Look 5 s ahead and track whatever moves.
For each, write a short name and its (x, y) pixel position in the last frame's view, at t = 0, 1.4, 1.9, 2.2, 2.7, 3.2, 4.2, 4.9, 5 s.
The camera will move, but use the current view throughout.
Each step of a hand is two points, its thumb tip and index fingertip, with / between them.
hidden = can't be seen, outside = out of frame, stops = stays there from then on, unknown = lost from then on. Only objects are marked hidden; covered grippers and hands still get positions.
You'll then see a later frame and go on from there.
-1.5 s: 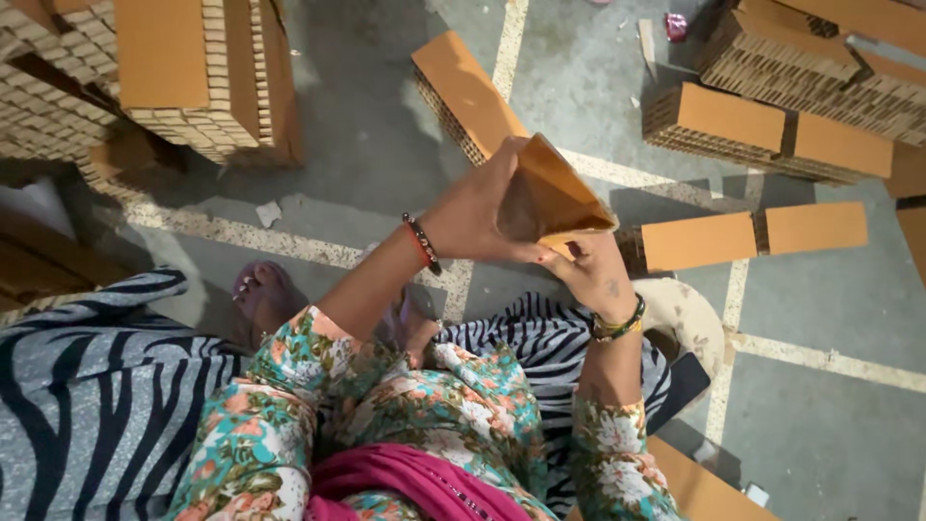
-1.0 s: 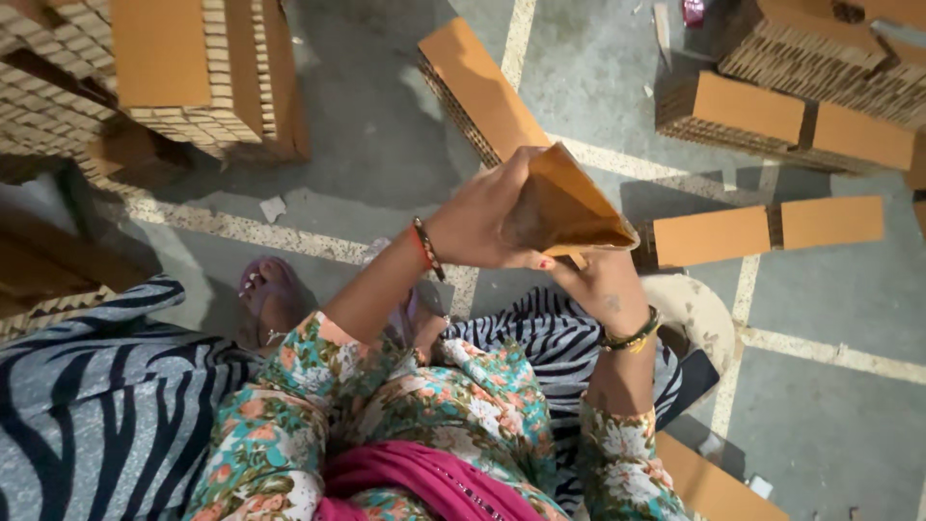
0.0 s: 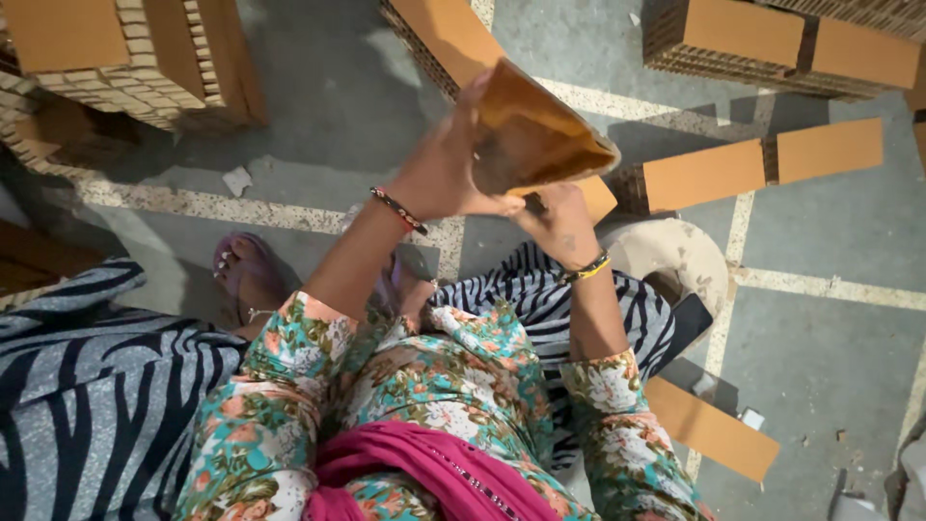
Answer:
folded orange cardboard sleeve: (532, 139) (525, 118) (503, 93) (515, 124) (508, 105) (506, 133) (469, 114) (510, 70) (510, 70)
left hand: (523, 208)/(492, 69) (489, 190)/(477, 85) (496, 158)/(474, 81) (501, 133)/(481, 101) (488, 173)/(456, 93) (477, 188)/(465, 100) (480, 176)/(448, 104) (503, 188)/(475, 81) (508, 187)/(477, 82)
right hand: (509, 209)/(512, 181) (490, 195)/(493, 166) (491, 168)/(499, 158) (505, 147)/(503, 137) (490, 174)/(498, 150) (478, 195)/(475, 179) (480, 188)/(490, 161) (506, 195)/(503, 164) (508, 192)/(513, 171)

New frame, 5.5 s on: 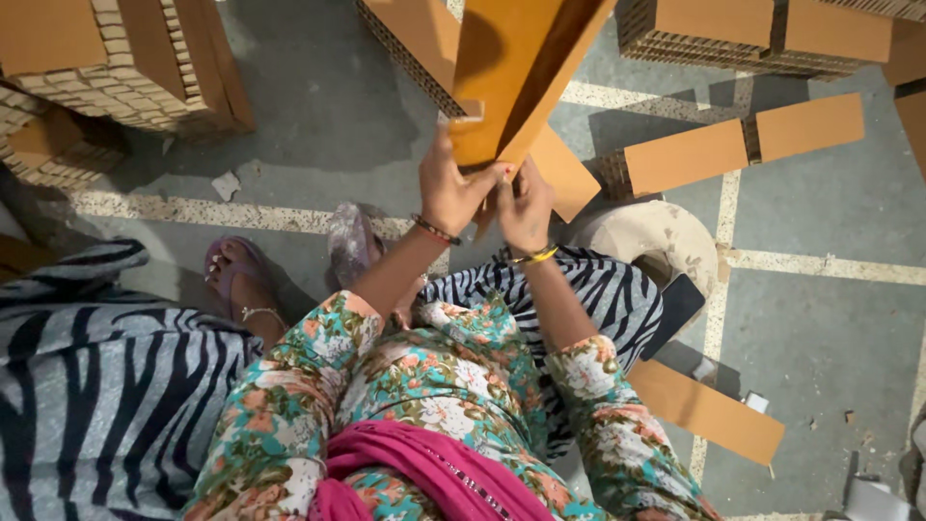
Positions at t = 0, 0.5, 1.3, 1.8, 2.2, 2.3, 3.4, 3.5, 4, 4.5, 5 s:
folded orange cardboard sleeve: (524, 65) (528, 56) (556, 49) (535, 53) (525, 58) (531, 60) (673, 148) (663, 172) (492, 153) (475, 162) (451, 167)
stack of long orange honeycomb cardboard strips: (449, 75) (449, 75) (449, 75) (449, 75) (449, 75) (449, 75) (489, 73) (478, 86) (440, 112) (447, 135) (447, 135)
left hand: (507, 163)/(469, 119) (515, 169)/(447, 47) (509, 168)/(480, 102) (512, 165)/(468, 83) (501, 160)/(464, 89) (495, 166)/(455, 78) (504, 69)/(520, 49) (477, 87)/(495, 66) (452, 130)/(457, 90) (473, 289)/(475, 258) (455, 282)/(459, 249)
right hand: (501, 175)/(500, 158) (495, 193)/(501, 175) (498, 177)/(506, 171) (504, 185)/(506, 166) (494, 182)/(493, 165) (502, 183)/(501, 167) (713, 136)/(730, 126) (711, 137)/(717, 130) (587, 152)/(604, 123) (472, 178)/(471, 151) (454, 186)/(453, 157)

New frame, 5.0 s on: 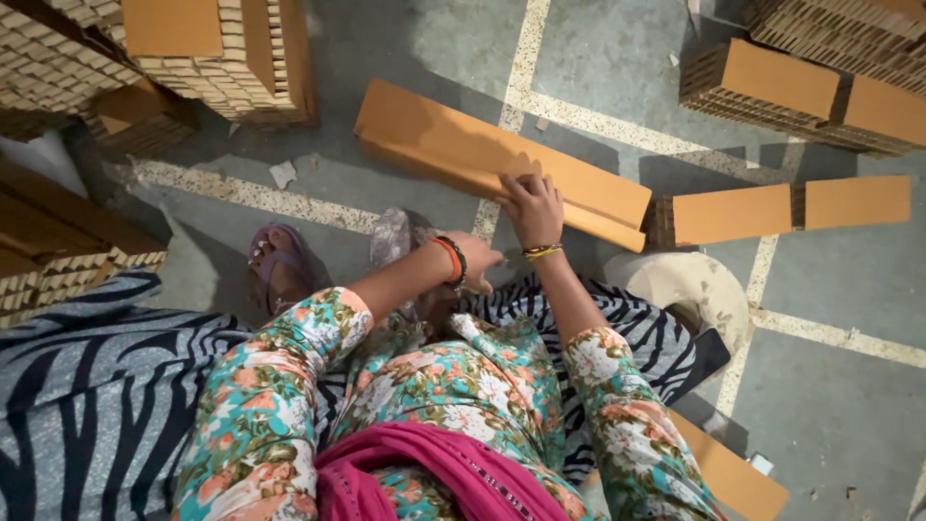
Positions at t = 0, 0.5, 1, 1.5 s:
left hand: (486, 294)/(492, 264) (479, 296)/(480, 272) (480, 205)/(482, 189) (459, 196)/(486, 131)
right hand: (499, 202)/(503, 175) (493, 202)/(499, 175) (496, 200)/(497, 172) (511, 219)/(552, 152)

